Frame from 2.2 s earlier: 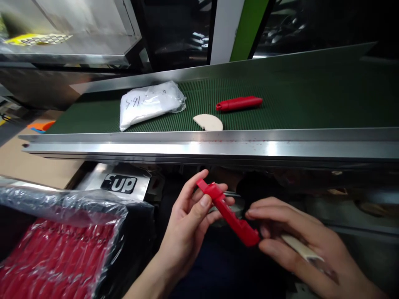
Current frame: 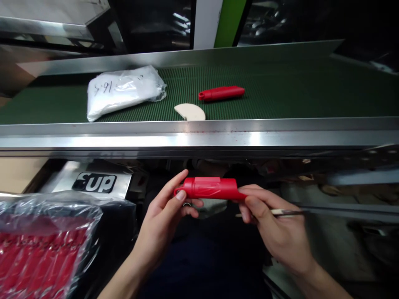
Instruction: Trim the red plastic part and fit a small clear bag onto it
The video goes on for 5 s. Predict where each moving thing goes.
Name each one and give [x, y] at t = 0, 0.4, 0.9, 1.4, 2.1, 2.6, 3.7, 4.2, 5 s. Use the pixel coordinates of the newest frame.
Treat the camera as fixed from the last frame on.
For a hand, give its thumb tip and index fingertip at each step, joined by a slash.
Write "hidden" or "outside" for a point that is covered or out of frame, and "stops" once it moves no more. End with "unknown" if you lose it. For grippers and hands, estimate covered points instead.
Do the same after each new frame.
red plastic handle shell: [211, 189] [217, 184] [217, 182] [223, 186] [200, 227] [200, 230] [194, 213] [189, 199] [192, 197]
cream-handled trimming knife: [274, 213] [272, 204] [274, 198] [288, 177] [222, 182] [218, 183] [239, 210] [232, 226] [232, 207]
left hand: [186, 192]/[186, 172] [187, 191]/[192, 176] [188, 190]/[194, 179] [207, 203]/[211, 176] [194, 189]/[210, 191] [194, 190]/[211, 192] [188, 175]/[202, 176] [185, 163]/[197, 164] [186, 164]/[203, 168]
right hand: [246, 200]/[237, 193] [260, 179]/[245, 184] [263, 171]/[245, 179] [254, 166]/[242, 176] [243, 191]/[223, 176] [241, 196]/[221, 181] [245, 220]/[214, 210] [236, 235]/[209, 229] [210, 214]/[208, 190]

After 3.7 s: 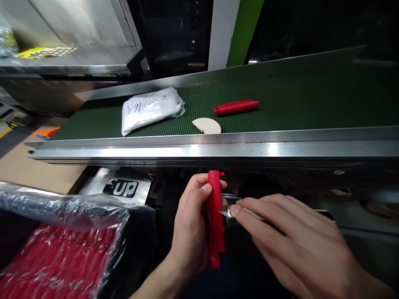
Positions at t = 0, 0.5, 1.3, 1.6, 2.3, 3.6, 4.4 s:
red plastic handle shell: [215, 218] [211, 204] [212, 204] [220, 216] [218, 234] [219, 242] [220, 263]
cream-handled trimming knife: [259, 218] [252, 234] [251, 215] [247, 193] [246, 193] [243, 207] [266, 208]
left hand: [209, 183]/[221, 184] [206, 172]/[217, 173] [206, 173]/[222, 177] [215, 182]/[225, 184] [239, 209]/[228, 204] [235, 216]/[238, 219] [225, 219]/[251, 243]
right hand: [266, 228]/[234, 216] [257, 243]/[229, 234] [230, 220]/[228, 197] [221, 207]/[228, 173] [260, 201]/[245, 185] [260, 219]/[243, 205] [268, 224]/[247, 216]

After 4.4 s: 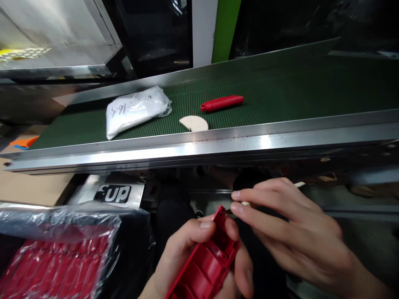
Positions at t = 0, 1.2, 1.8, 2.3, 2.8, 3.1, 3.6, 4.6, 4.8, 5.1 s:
red plastic handle shell: [204, 262] [193, 215] [191, 208] [185, 200] [146, 207] [130, 200] [113, 211] [103, 229] [108, 230] [108, 227]
cream-handled trimming knife: [249, 202] [222, 229] [228, 243] [236, 187] [243, 111] [257, 113] stops
left hand: [211, 216]/[235, 238] [186, 182]/[201, 182] [178, 172]/[197, 170] [173, 169]/[187, 167] [152, 179]/[155, 184] [143, 169]/[141, 182] [116, 198]/[122, 197] [100, 194]/[105, 202] [106, 192]/[111, 203] [111, 186]/[114, 194]
right hand: [254, 217]/[232, 211] [250, 241]/[227, 234] [231, 257]/[211, 252] [253, 201]/[236, 194] [233, 108]/[227, 115] [169, 134]/[162, 140] [145, 116]/[149, 113] [149, 110]/[156, 110] [148, 111]/[151, 109] [140, 105]/[145, 106]

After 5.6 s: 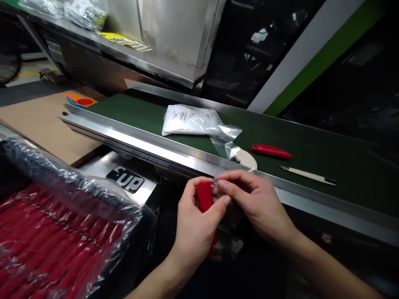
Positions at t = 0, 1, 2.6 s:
red plastic handle shell: [207, 212] [214, 250] [279, 264]
small clear plastic bag: [217, 188] [239, 240] [243, 234]
left hand: [228, 195]/[214, 185] [232, 233]/[223, 225] [233, 221]/[230, 223]
right hand: [219, 184]/[216, 181] [248, 228]/[240, 227] outside/[309, 298]

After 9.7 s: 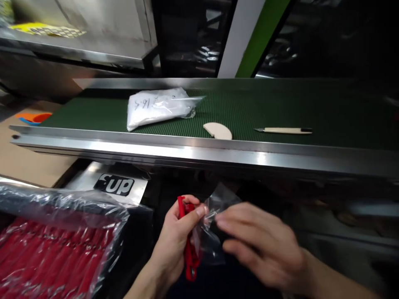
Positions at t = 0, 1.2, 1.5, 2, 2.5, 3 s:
red plastic handle shell: [188, 237] [202, 220] [222, 218] [252, 218] [223, 227] [217, 206]
small clear plastic bag: [213, 220] [232, 207] [233, 221] [218, 199] [215, 202] [192, 185]
left hand: [207, 205]/[198, 204] [221, 213]/[214, 209] [215, 224]/[219, 195] [208, 203]/[206, 206] [204, 202]/[207, 205] [201, 210]/[202, 209]
right hand: [232, 236]/[221, 221] [234, 216]/[238, 220] [227, 226]/[222, 216] [284, 250]/[275, 238] [262, 261]/[238, 249] [235, 226]/[229, 221]

